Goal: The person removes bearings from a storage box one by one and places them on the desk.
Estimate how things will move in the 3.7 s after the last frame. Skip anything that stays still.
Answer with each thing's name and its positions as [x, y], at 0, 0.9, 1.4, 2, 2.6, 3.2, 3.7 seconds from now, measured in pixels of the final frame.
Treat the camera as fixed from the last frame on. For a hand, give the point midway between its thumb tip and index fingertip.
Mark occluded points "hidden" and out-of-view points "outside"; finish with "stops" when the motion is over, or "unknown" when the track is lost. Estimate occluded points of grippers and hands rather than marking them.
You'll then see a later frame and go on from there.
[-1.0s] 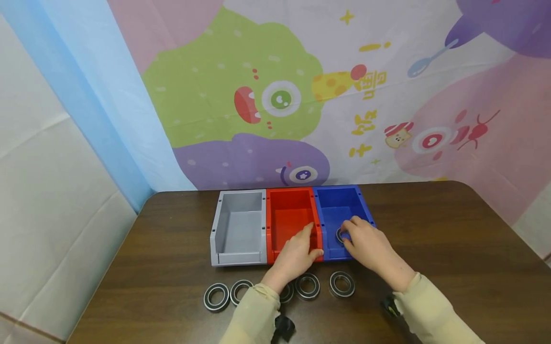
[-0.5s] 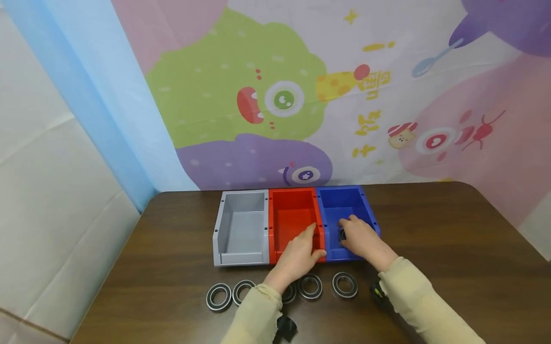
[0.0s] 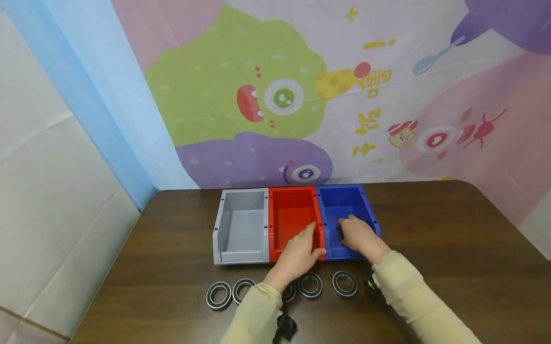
black and silver ball bearing: [343, 233] [344, 230] [346, 233] [352, 243] [365, 264] [370, 279] [368, 284]
right hand: [334, 233] [334, 230] [336, 229] [337, 239] [348, 261] [355, 278] [352, 283]

